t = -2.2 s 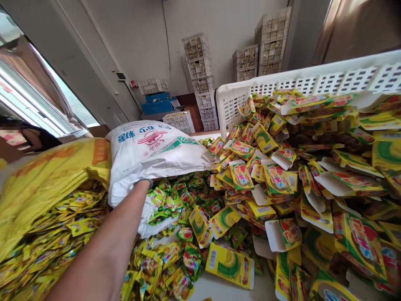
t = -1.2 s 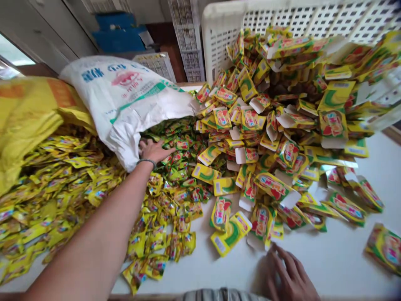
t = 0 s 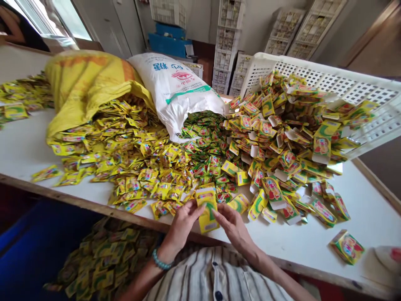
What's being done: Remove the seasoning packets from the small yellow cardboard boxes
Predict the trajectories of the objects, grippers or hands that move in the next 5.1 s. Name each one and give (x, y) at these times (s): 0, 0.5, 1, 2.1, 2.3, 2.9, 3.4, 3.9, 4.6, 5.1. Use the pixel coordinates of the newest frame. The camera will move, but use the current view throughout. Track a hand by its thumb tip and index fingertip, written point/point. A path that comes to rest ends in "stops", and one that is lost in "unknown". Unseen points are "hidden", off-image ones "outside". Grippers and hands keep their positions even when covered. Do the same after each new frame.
small yellow cardboard box: (207, 209) (200, 213) (194, 218) (204, 222) (206, 226) (199, 225) (204, 229) (206, 230) (211, 218) (206, 220)
green and yellow seasoning packets: hidden (225, 197) (222, 203) (217, 201) (215, 204) hidden hidden hidden hidden hidden
yellow seasoning packet: hidden hidden hidden hidden hidden (222, 202) (214, 204) (213, 208) hidden hidden
left hand: (206, 207)/(209, 202) (196, 203)/(197, 199) (201, 209)/(201, 209) (215, 214)/(214, 205) (214, 213)/(215, 207) (200, 206)/(202, 205) (211, 218)/(213, 207) (215, 218)/(216, 206) (212, 204)/(207, 196) (207, 207)/(203, 199)
right hand: (212, 211)/(210, 209) (224, 197)/(228, 188) (225, 202)/(227, 200) (221, 197)/(227, 199) (217, 202)/(224, 206) (223, 205)/(227, 205) (212, 202)/(222, 207) (215, 208)/(220, 213) (218, 203)/(217, 199) (212, 208)/(210, 197)

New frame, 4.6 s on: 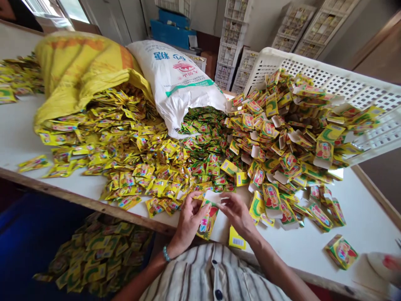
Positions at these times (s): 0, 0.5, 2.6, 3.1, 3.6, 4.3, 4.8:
small yellow cardboard box: (237, 237) (237, 237) (237, 237) (237, 237) (237, 237) (237, 237) (240, 225)
small bunch of seasoning packets: hidden hidden hidden hidden (213, 191) (220, 199) (251, 200)
left hand: (209, 206)/(205, 196) (204, 209)/(200, 200) (191, 206)/(197, 200) unknown
right hand: (215, 205)/(215, 200) (209, 209)/(208, 197) (208, 198)/(204, 195) unknown

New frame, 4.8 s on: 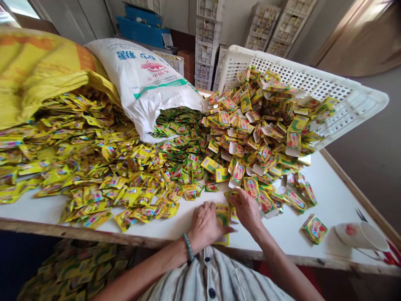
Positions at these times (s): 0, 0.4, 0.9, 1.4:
small yellow cardboard box: (221, 224) (207, 198) (196, 217) (193, 220)
small bunch of seasoning packets: (231, 197) (226, 193) (209, 196) (203, 197)
left hand: (228, 222)/(216, 210) (203, 209)/(205, 191) (203, 212)/(205, 207) (202, 215)/(203, 209)
right hand: (234, 198)/(231, 192) (228, 196)/(228, 189) (208, 200)/(205, 191) (207, 201)/(203, 190)

